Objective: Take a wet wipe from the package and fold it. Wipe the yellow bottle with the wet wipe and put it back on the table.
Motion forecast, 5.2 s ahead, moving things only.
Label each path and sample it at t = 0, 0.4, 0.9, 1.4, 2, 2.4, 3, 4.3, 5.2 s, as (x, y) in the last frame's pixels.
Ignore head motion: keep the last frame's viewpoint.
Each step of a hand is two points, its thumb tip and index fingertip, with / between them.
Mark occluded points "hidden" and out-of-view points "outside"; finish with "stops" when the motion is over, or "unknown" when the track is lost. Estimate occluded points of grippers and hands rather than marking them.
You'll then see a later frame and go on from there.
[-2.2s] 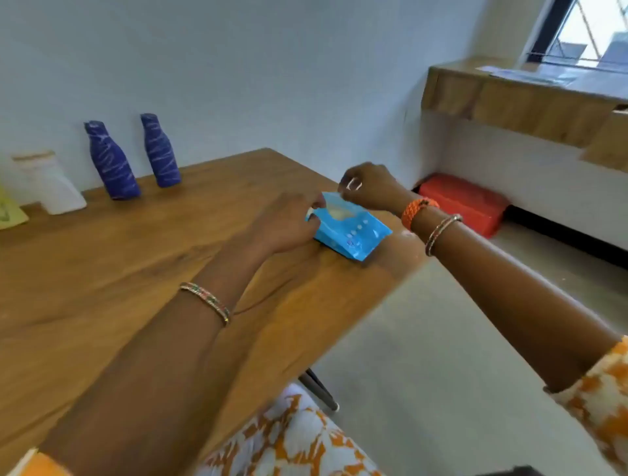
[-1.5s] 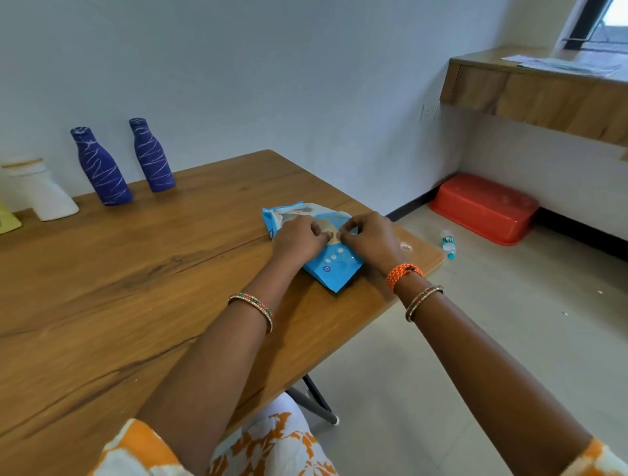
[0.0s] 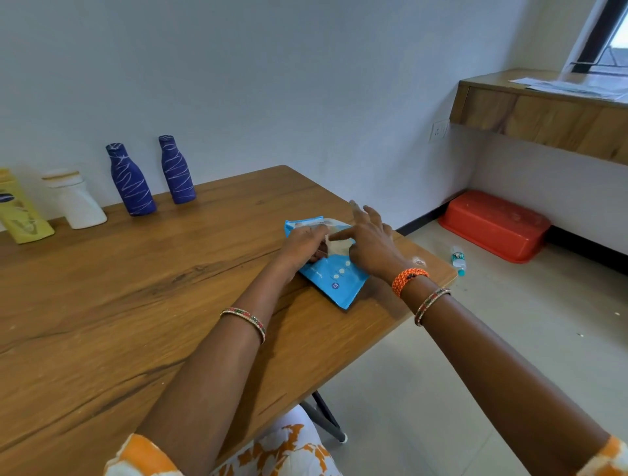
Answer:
blue wet wipes package: (333, 262) (338, 264) (349, 247) stops
white wet wipe: (335, 243) (326, 238) (274, 222) (180, 260) (127, 259) (123, 263) (106, 267) (147, 259) (154, 258)
left hand: (329, 227)/(331, 241) (308, 221)/(318, 224) (246, 209)/(264, 201) (154, 260)/(155, 235) (61, 243)/(83, 255) (100, 262)/(106, 259) (102, 255)/(116, 261) (31, 221)/outside (23, 217)/(13, 218)
right hand: (351, 248)/(328, 230) (342, 253)/(336, 241) (296, 193)/(302, 196) (192, 247)/(199, 224) (132, 238)/(149, 232) (135, 247)/(137, 246) (102, 256)/(104, 263) (145, 249)/(147, 250) (154, 245)/(155, 245)

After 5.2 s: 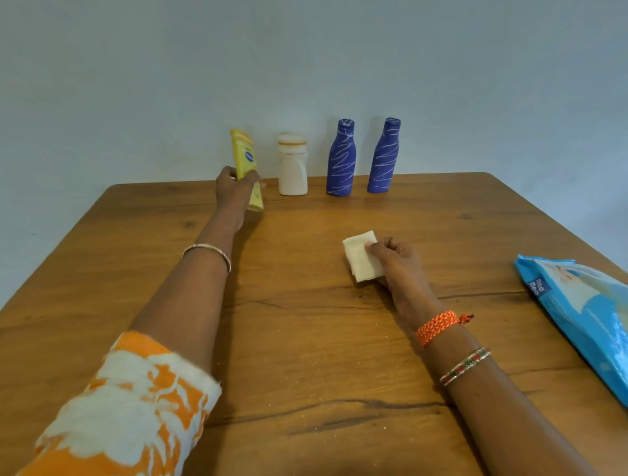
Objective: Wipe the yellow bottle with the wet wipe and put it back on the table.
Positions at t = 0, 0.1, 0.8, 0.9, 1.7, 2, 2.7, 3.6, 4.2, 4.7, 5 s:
white wet wipe: (363, 256) (368, 250) (336, 222) (332, 216) (315, 209) (328, 213) (320, 213) (343, 212) (323, 215) (359, 216) (359, 206)
yellow Vaseline lotion bottle: (247, 170) (255, 180) (310, 276) (312, 274) (312, 272) (314, 271) (322, 275) (333, 268) (335, 275) (334, 271) (340, 262)
left hand: (256, 177)/(248, 175) (264, 189)/(262, 181) (283, 218)/(333, 232) (284, 220)/(332, 227) (281, 224)/(321, 222) (278, 221)/(319, 222) (292, 223)/(332, 223) (310, 222)/(354, 227) (326, 229)/(348, 225) (344, 232)/(337, 219) (317, 224)/(341, 218)
right hand: (369, 243)/(367, 242) (375, 237)/(376, 237) (331, 215)/(334, 214) (324, 218)/(325, 215) (316, 225)/(309, 219) (340, 224)/(331, 216) (331, 233)/(318, 223) (351, 219)/(346, 211) (330, 234)/(320, 226) (354, 225)/(352, 216) (365, 220)/(360, 214)

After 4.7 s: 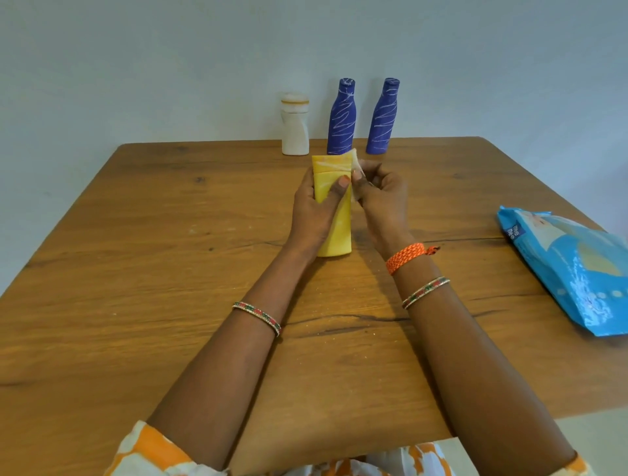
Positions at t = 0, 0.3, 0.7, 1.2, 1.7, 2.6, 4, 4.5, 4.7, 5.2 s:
white wet wipe: (357, 165) (358, 152) (317, 171) (319, 169) (336, 163) (318, 183) (362, 183) (280, 204) (317, 179) (299, 188)
yellow Vaseline lotion bottle: (335, 205) (340, 199) (333, 224) (335, 222) (336, 214) (318, 210) (307, 204) (307, 195) (304, 199) (299, 201)
left hand: (343, 177)/(337, 165) (320, 169)/(341, 167) (322, 181)/(352, 183) (315, 182)/(341, 182) (308, 176)/(341, 176) (297, 173)/(340, 182) (317, 211)/(320, 189) (311, 204)/(317, 195) (317, 203)/(322, 184) (311, 205)/(317, 196)
right hand: (353, 173)/(351, 165) (362, 165)/(358, 160) (323, 188)/(319, 182) (328, 188)/(320, 181) (348, 185)/(338, 175) (323, 195)/(314, 184) (375, 180)/(370, 161) (297, 224)/(286, 208) (332, 196)/(322, 180) (312, 207)/(303, 194)

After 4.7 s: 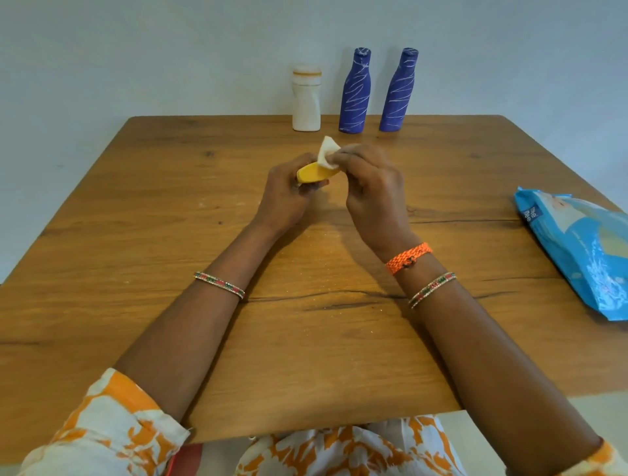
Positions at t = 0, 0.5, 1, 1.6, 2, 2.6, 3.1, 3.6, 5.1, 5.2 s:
white wet wipe: (329, 152) (310, 161) (299, 177) (335, 188) (385, 152) (330, 150) (327, 202) (332, 185) (330, 246) (331, 245)
yellow Vaseline lotion bottle: (314, 174) (309, 176) (319, 168) (311, 189) (348, 170) (343, 201) (340, 194) (340, 187) (330, 192) (329, 192)
left hand: (328, 178)/(333, 158) (321, 180)/(327, 171) (327, 178)/(333, 171) (333, 197)/(341, 182) (362, 178)/(354, 155) (330, 165)/(361, 172) (312, 165)/(353, 179) (304, 151)/(349, 163) (309, 164)/(350, 175) (307, 166)/(349, 173)
right hand: (343, 170)/(334, 154) (323, 181)/(314, 168) (319, 193)/(306, 183) (363, 195)/(339, 185) (388, 161)/(388, 152) (343, 173)/(329, 154) (347, 216)/(323, 204) (342, 206)/(327, 187) (339, 254)/(324, 247) (340, 254)/(326, 242)

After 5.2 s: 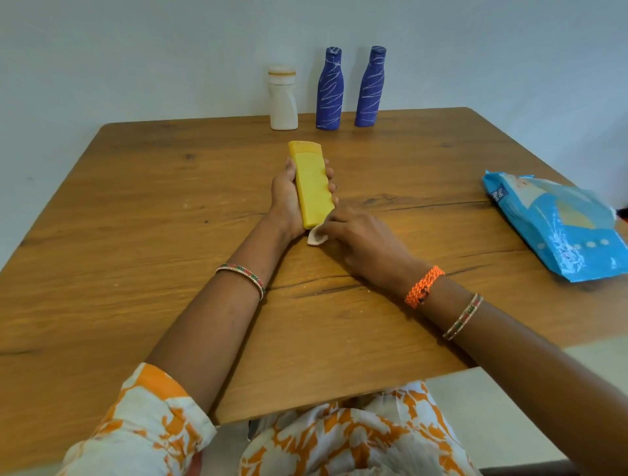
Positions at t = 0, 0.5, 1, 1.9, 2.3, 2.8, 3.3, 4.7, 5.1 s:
white wet wipe: (317, 235) (312, 143) (314, 146) (329, 176) (327, 187) (326, 209) (306, 165) (344, 133) (338, 140)
yellow Vaseline lotion bottle: (312, 185) (319, 188) (320, 192) (320, 191) (317, 192) (308, 188) (313, 191) (294, 178) (297, 175)
left hand: (289, 162)/(330, 167) (300, 155)/(335, 167) (309, 157)/(338, 170) (317, 150)/(342, 167) (310, 152)/(336, 172) (294, 149)/(328, 175) (288, 160)/(324, 168) (271, 163)/(304, 166) unknown
right hand: (326, 243)/(312, 232) (327, 154)/(315, 140) (330, 165)/(310, 149) (338, 201)/(324, 181) (340, 202)/(325, 185) (340, 220)/(321, 205) (322, 168)/(307, 162) (355, 134)/(346, 117) unknown

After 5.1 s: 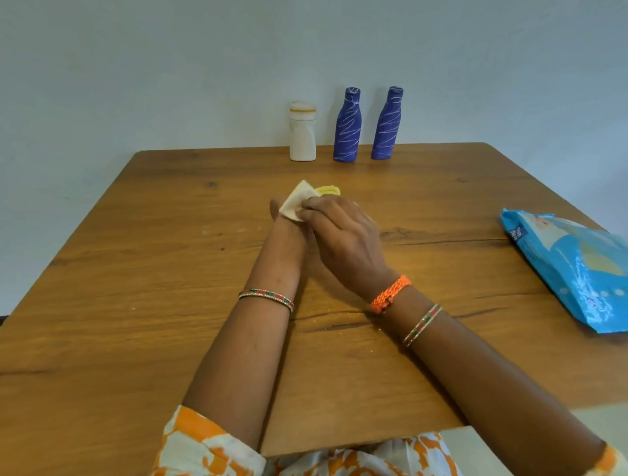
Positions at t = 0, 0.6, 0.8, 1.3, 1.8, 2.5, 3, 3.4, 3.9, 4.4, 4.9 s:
white wet wipe: (353, 177) (343, 189) (316, 202) (348, 196) (319, 201) (369, 167) (338, 187) (349, 198) (327, 193) (326, 212) (322, 268)
yellow Vaseline lotion bottle: (313, 207) (317, 204) (310, 204) (314, 208) (306, 208) (352, 227) (337, 228) (342, 226) (338, 222) stops

